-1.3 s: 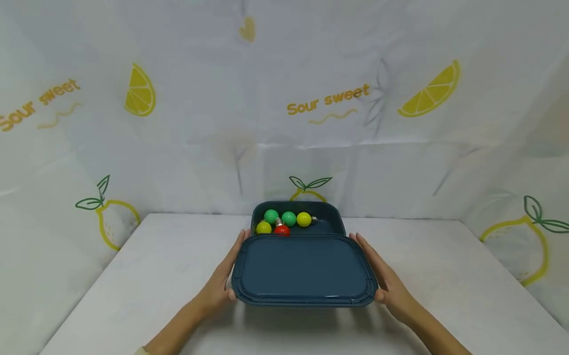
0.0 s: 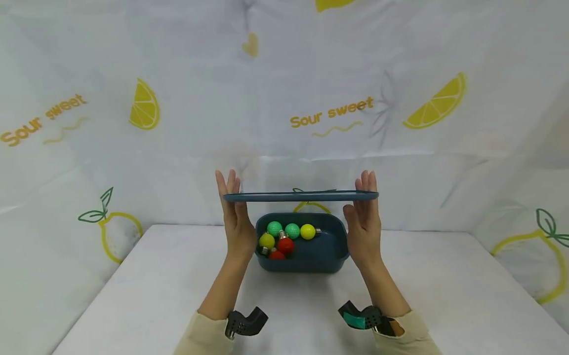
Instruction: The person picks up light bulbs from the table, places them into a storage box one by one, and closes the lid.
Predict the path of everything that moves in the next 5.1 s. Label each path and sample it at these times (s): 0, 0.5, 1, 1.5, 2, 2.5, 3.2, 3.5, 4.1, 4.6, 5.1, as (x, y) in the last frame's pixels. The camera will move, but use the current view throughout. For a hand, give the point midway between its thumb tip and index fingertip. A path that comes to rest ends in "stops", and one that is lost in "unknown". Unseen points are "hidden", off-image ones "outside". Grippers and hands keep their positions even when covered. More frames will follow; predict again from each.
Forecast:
dark blue box lid: (300, 196) (310, 194) (314, 185) (311, 177) (310, 183) (304, 210) (303, 227) (302, 231) (301, 234) stops
left hand: (234, 183) (244, 186) (246, 192) (261, 191) (268, 194) (268, 216) (271, 232) (271, 234) stops
right hand: (367, 187) (381, 191) (391, 191) (378, 190) (378, 195) (361, 216) (354, 232) (354, 236) stops

